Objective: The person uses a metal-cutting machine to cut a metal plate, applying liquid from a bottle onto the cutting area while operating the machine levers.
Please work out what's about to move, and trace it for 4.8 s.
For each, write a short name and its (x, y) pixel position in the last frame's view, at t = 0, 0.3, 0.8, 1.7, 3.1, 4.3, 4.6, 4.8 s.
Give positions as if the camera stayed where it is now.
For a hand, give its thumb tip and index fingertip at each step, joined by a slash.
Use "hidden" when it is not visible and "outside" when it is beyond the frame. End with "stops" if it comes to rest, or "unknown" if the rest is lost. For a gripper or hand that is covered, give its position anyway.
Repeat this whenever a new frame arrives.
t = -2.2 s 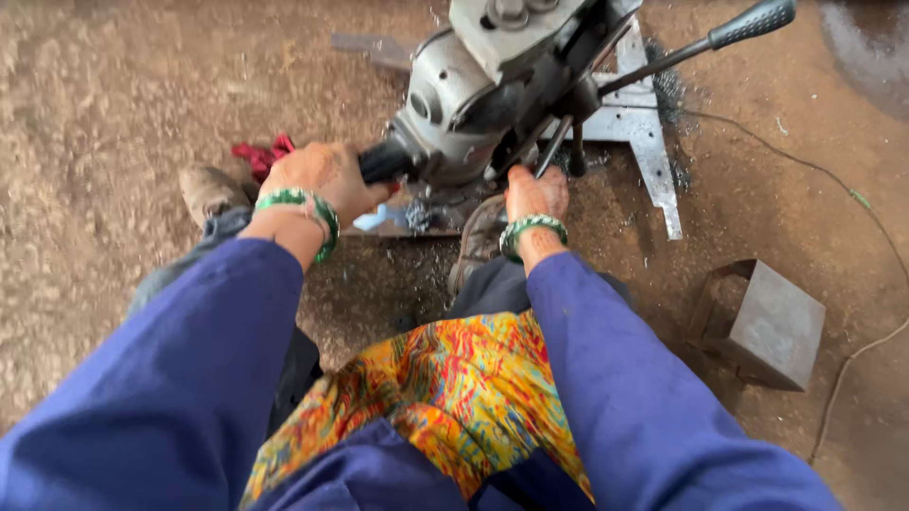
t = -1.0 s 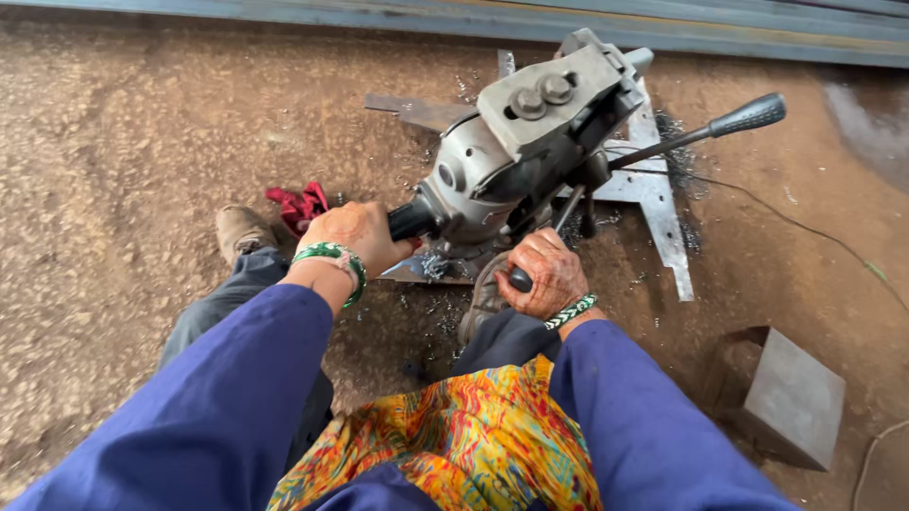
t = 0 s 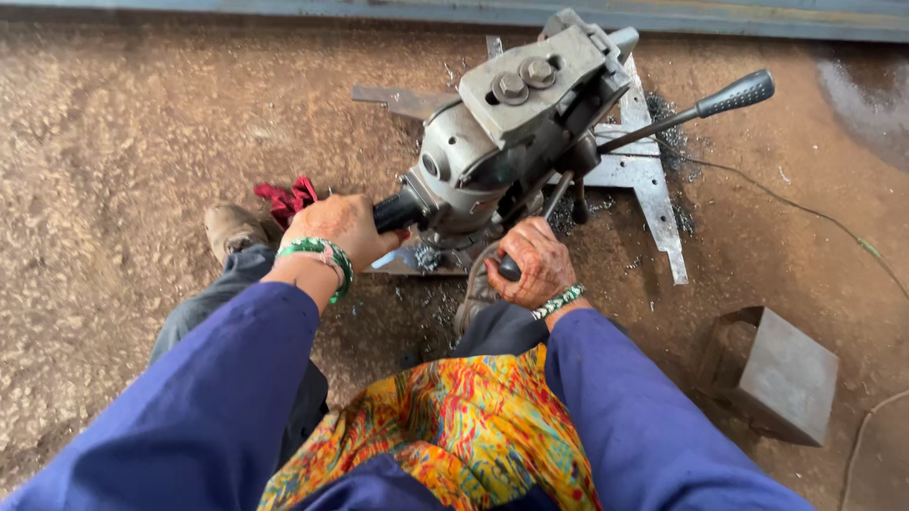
spoked drill feed lever with black grips: (579, 156) (576, 159) (575, 165) (575, 168) (564, 180) (574, 156) stops
left hand: (407, 237)/(365, 222) (404, 241)/(367, 229) (403, 243)/(366, 229) (379, 227)/(370, 210) (402, 261)/(370, 243) (407, 226)/(368, 216) (408, 232)/(373, 219) (406, 233)/(376, 219)
right hand: (491, 260)/(505, 253) (488, 270)/(505, 257) (500, 293)/(504, 270) (495, 294)/(505, 276) (496, 304)/(493, 290) (489, 288)/(493, 274) (489, 285)/(498, 272) (491, 294)/(496, 276)

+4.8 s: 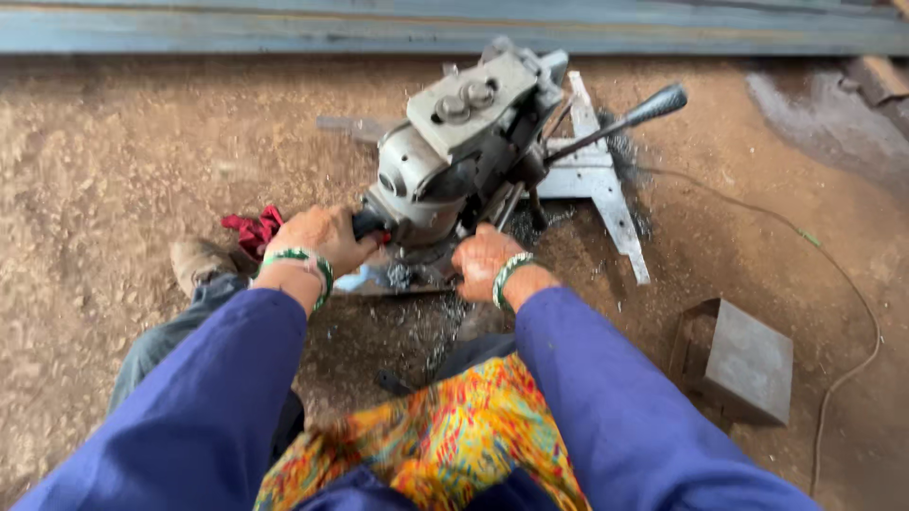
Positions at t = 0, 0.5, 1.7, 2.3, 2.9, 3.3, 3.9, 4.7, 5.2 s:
left hand: (382, 240)/(353, 230) (379, 254)/(352, 235) (378, 255)/(347, 239) (370, 249)/(343, 232) (370, 251)/(342, 232) (373, 254)/(343, 239) (375, 258)/(343, 241) (371, 250)/(342, 231) (373, 246)/(340, 227)

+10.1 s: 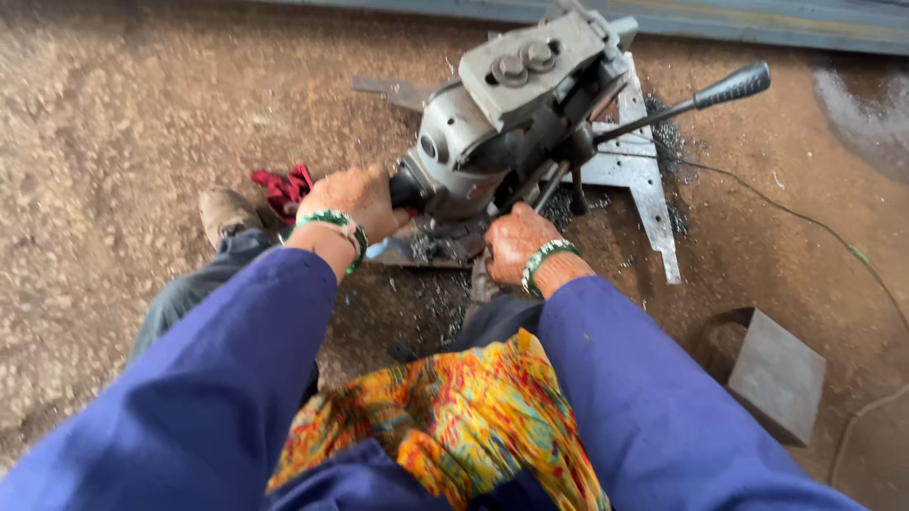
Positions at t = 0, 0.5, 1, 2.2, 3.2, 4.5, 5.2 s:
left hand: (411, 218)/(377, 188) (409, 214)/(380, 189) (415, 220)/(383, 197) (416, 224)/(386, 202) (407, 227)/(377, 197) (398, 229)/(370, 211) (400, 229)/(372, 215)
right hand: (495, 265)/(506, 258) (496, 271)/(509, 261) (500, 264)/(506, 253) (499, 268)/(507, 257) (497, 280)/(509, 268) stops

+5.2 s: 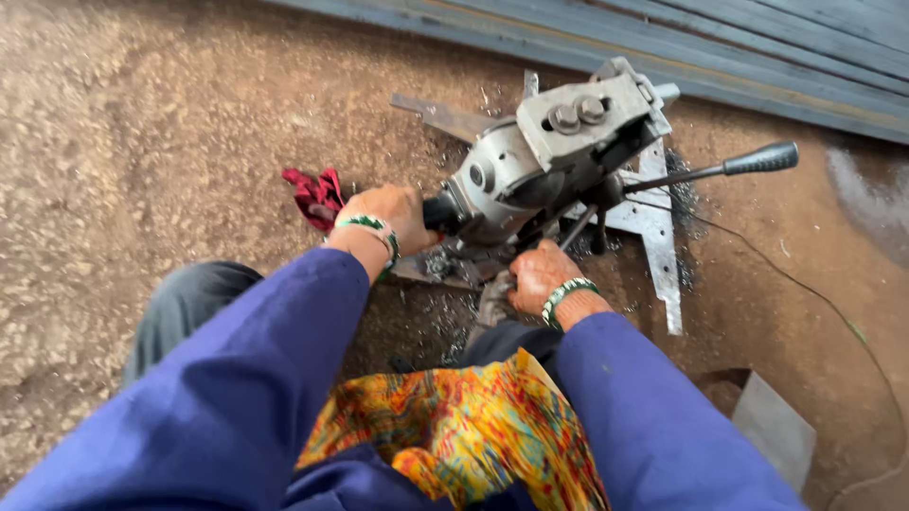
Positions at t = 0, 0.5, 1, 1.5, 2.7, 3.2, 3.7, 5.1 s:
plastic bottle with green cap: hidden hidden hidden hidden hidden (518, 494) (561, 469) (410, 398)
left hand: (435, 238)/(408, 222) (437, 243)/(410, 224) (437, 239)/(409, 216) (433, 233)/(408, 213) (375, 255)/(339, 228) unknown
right hand: (513, 305)/(527, 294) (511, 298)/(525, 289) (513, 298)/(526, 285) (513, 296)/(526, 286) (589, 398)/(588, 400) outside (549, 461)/(579, 469) (402, 362)/(423, 372)

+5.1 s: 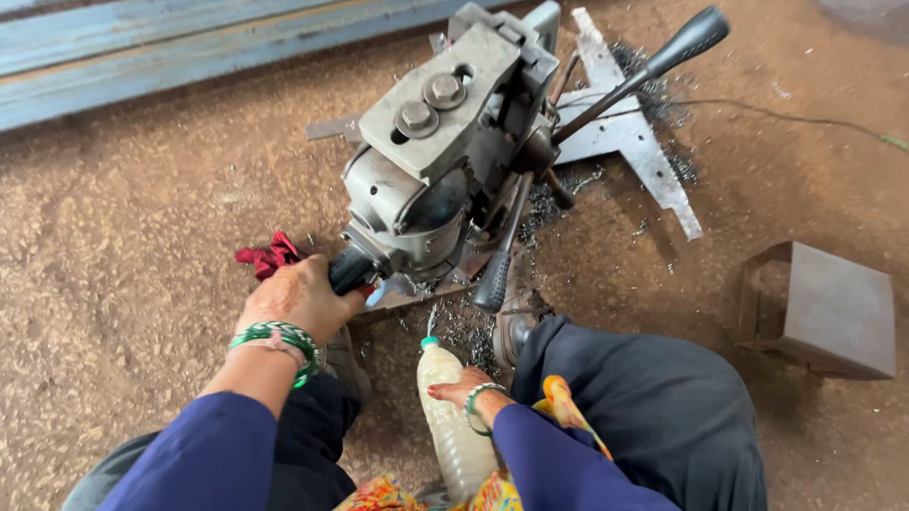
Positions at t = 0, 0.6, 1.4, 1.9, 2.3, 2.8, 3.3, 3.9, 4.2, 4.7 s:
plastic bottle with green cap: (454, 419) (437, 415) (435, 416) (434, 412) (435, 413) (435, 414) (432, 413) (445, 374) (523, 317) (850, 370)
right hand: (431, 390)/(459, 386) (415, 389)/(438, 387) (416, 387)/(438, 384) (415, 384)/(437, 386) (417, 385)/(435, 389) (415, 384)/(433, 386) (415, 386)/(435, 387) (439, 378)/(457, 349) (522, 323)/(560, 287) (809, 379)/outside

